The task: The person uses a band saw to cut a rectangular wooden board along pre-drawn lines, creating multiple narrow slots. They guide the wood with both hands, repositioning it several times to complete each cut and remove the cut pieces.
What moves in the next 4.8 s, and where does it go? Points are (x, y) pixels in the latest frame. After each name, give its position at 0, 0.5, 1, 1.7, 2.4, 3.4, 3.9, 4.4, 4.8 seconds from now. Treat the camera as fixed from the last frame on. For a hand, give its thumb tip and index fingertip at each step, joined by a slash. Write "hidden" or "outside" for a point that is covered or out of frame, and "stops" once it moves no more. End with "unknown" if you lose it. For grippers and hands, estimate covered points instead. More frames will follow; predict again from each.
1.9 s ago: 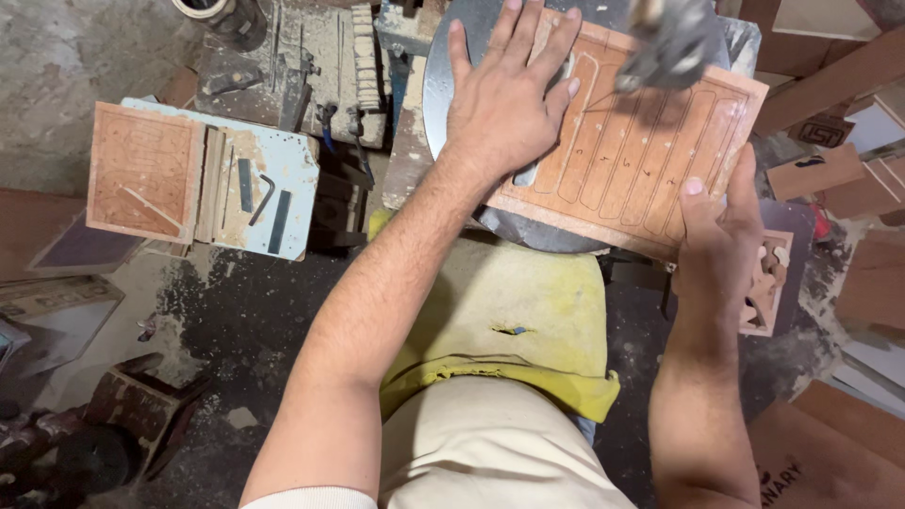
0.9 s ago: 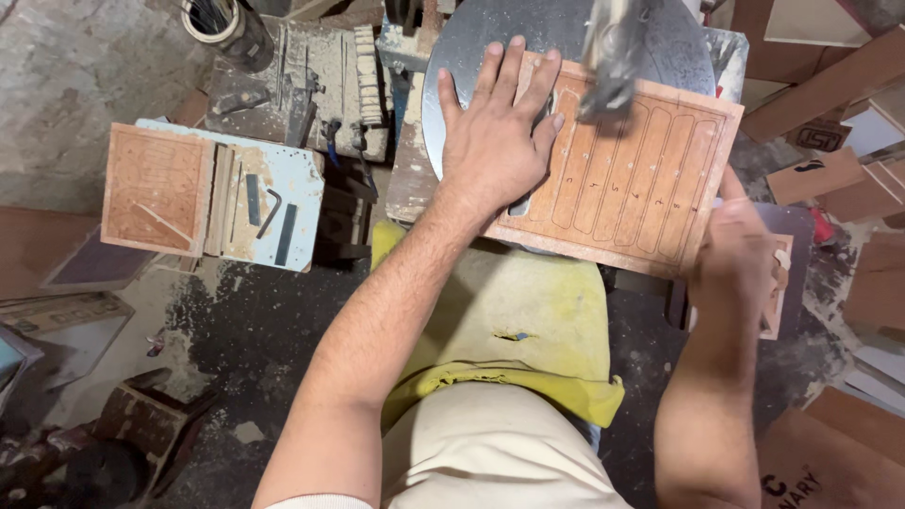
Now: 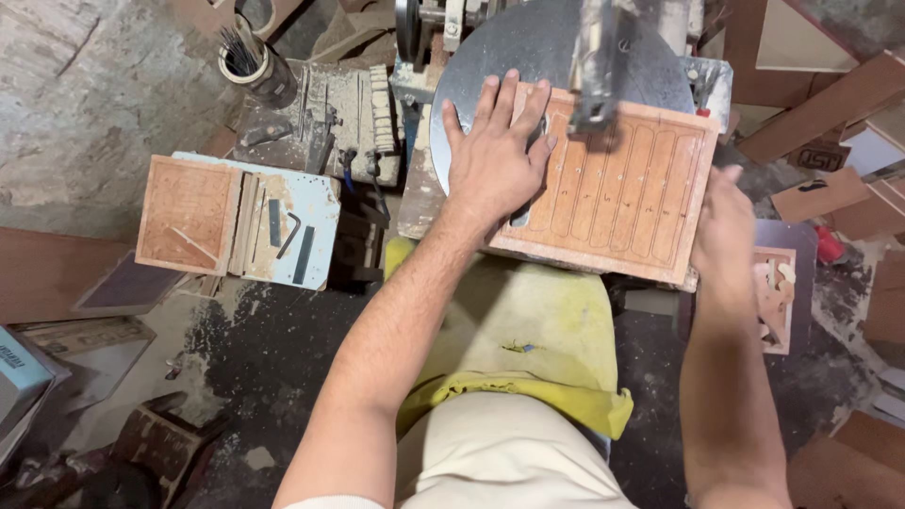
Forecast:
slotted wooden board with drawn outlines: (601, 184) (606, 167) (601, 161) (609, 159) (639, 155) (696, 221) (693, 227) (676, 188) (628, 185)
narrow wooden strip: hidden hidden (556, 156) (556, 156) (277, 236) (202, 233) (191, 238) (195, 244) (195, 244)
left hand: (548, 138)/(542, 83) (545, 136)/(540, 69) (516, 108)/(491, 54) (544, 225)/(536, 185) (303, 252)/(293, 259) (244, 235)/(215, 255) (236, 236)/(214, 255) (244, 233)/(195, 256) (414, 186)/(392, 159)
right hand: (734, 166)/(690, 153) (672, 209)/(666, 193) (674, 203)/(661, 183) (702, 201)/(678, 184) (715, 212)/(696, 193) (722, 301)/(724, 291) (706, 292)/(712, 280) (702, 277)/(716, 261) (699, 189)/(728, 156)

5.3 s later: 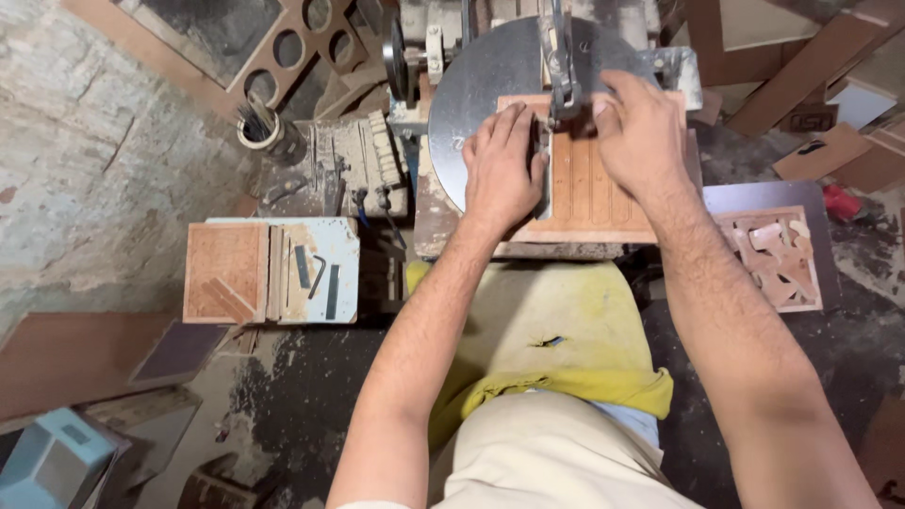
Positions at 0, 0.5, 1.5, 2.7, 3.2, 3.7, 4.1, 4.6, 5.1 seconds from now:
slotted wooden board with drawn outlines: (591, 167) (591, 167) (603, 162) (596, 158) (584, 143) (581, 142) (580, 137) (568, 148) (571, 147)
left hand: (542, 159)/(527, 108) (553, 159)/(540, 125) (556, 145)/(547, 136) (520, 174)/(500, 140) (491, 127)/(534, 131) (474, 124)/(546, 133) (499, 121)/(537, 133) (455, 142)/(441, 131) (555, 149)/(547, 103)
right hand: (607, 102)/(609, 71) (555, 11)/(548, 32) (546, 61)/(580, 33) (665, 182)/(654, 178) (669, 166)/(650, 169) (665, 161)/(645, 163) (664, 156)/(645, 155) (643, 168)/(677, 154) (623, 36)/(628, 21)

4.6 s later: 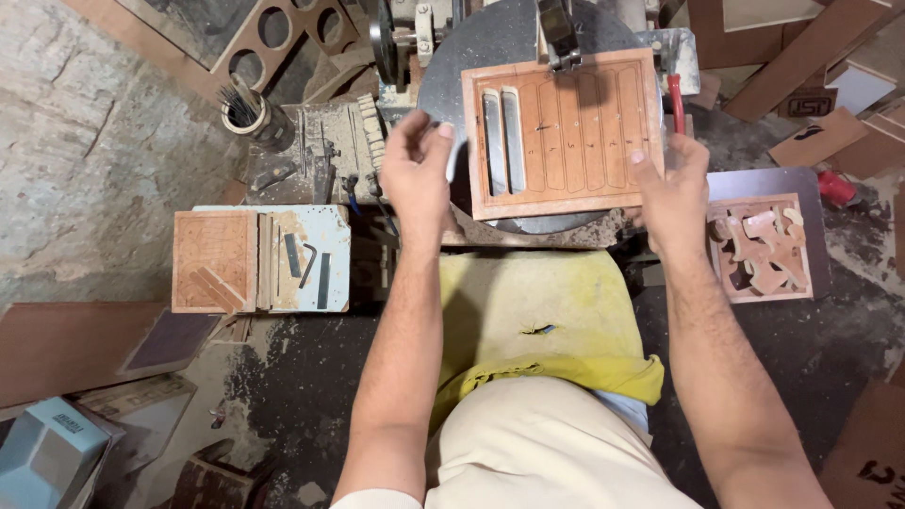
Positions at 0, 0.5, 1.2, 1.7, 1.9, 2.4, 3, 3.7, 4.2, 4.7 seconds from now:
left hand: (446, 128)/(432, 116) (549, 135)/(541, 87) (562, 125)/(544, 65) (561, 124)/(549, 93) (567, 124)/(553, 98) (571, 110)/(552, 99) (545, 147)/(535, 92) (522, 130)/(527, 92) (510, 128)/(518, 90) (505, 131)/(513, 91)
right hand: (639, 155)/(673, 140) (620, 17)/(625, 2) (570, 164)/(582, 119) (536, 24)/outside (551, 36)/outside (549, 34)/(583, 1) (548, 122)/(579, 93) unknown

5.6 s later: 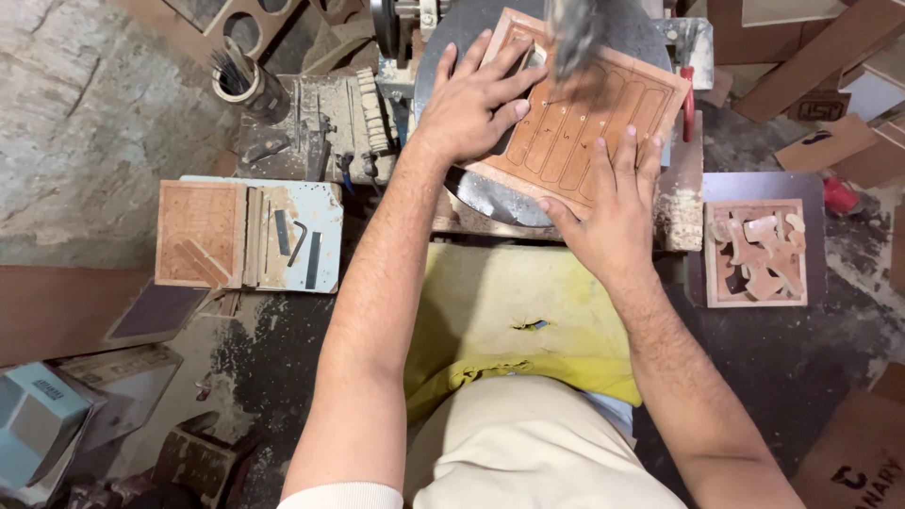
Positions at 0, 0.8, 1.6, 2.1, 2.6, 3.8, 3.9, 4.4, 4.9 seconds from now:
slotted wooden board with drawn outlines: (573, 119) (579, 113) (584, 116) (583, 109) (582, 106) (580, 102) (582, 99) (582, 96) (584, 89)
left hand: (523, 108)/(544, 70) (533, 113)/(540, 73) (532, 110)/(544, 69) (536, 111)/(540, 71) (538, 112)/(540, 69) (536, 103)/(540, 63) (537, 101)/(540, 61) (537, 96)/(541, 55) (539, 92)/(542, 50)
right hand: (546, 204)/(602, 143) (574, 203)/(617, 127) (563, 203)/(611, 136) (584, 198)/(621, 121) (586, 195)/(623, 119) (585, 187)/(622, 112) (586, 186)/(622, 110) (584, 181)/(621, 105) (585, 179)/(622, 103)

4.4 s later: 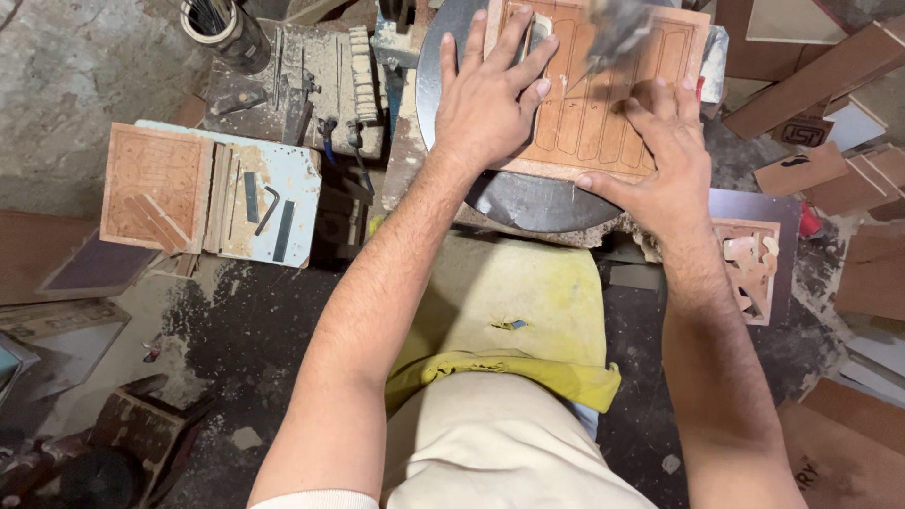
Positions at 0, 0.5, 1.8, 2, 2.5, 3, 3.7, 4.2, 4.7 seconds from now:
slotted wooden board with drawn outlines: (591, 92) (594, 85) (600, 73) (600, 70) (602, 65) (602, 61) (593, 59) (582, 55) (572, 51)
left hand: (545, 86)/(554, 42) (547, 81)/(556, 36) (549, 63)/(557, 20) (549, 60)/(557, 18) (551, 52)/(558, 9) (551, 45)/(558, 1) (547, 36)/outside (537, 39)/outside (533, 47)/outside
right hand: (581, 182)/(629, 108) (582, 180)/(631, 105) (586, 167)/(637, 91) (586, 165)/(638, 88) (588, 158)/(639, 82) (588, 150)/(641, 80) (592, 144)/(629, 93) (529, 138)/(617, 96) (527, 137)/(613, 82)

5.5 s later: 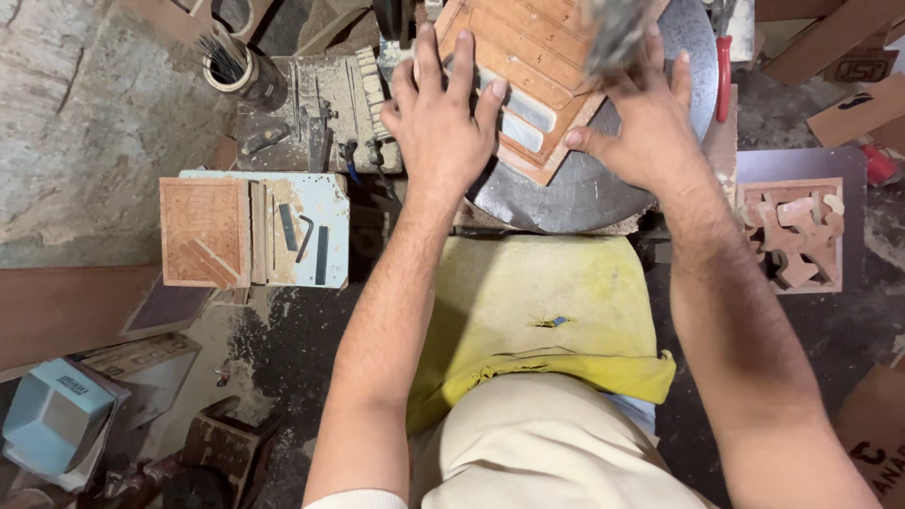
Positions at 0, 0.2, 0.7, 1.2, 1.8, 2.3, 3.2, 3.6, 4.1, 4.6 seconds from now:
slotted wooden board with drawn outlines: (534, 64) (512, 66) (513, 69) (502, 79) (500, 88) (500, 79) (499, 85) (497, 95) (502, 108) (513, 120)
left hand: (499, 87)/(462, 34) (497, 107)/(452, 54) (543, 67)/outside (543, 69)/outside (540, 64)/outside (538, 41)/outside (528, 41)/outside (507, 43)/outside (485, 62)/(467, 7) (470, 91)/(448, 37)
right hand: (566, 145)/(591, 70) (574, 144)/(590, 67) (582, 143)/(583, 39) (581, 157)/(599, 94) (584, 163)/(600, 94) (587, 155)/(600, 90) (592, 147)/(596, 91) (599, 141)/(600, 83) (613, 137)/(598, 89) (622, 117)/(608, 70)

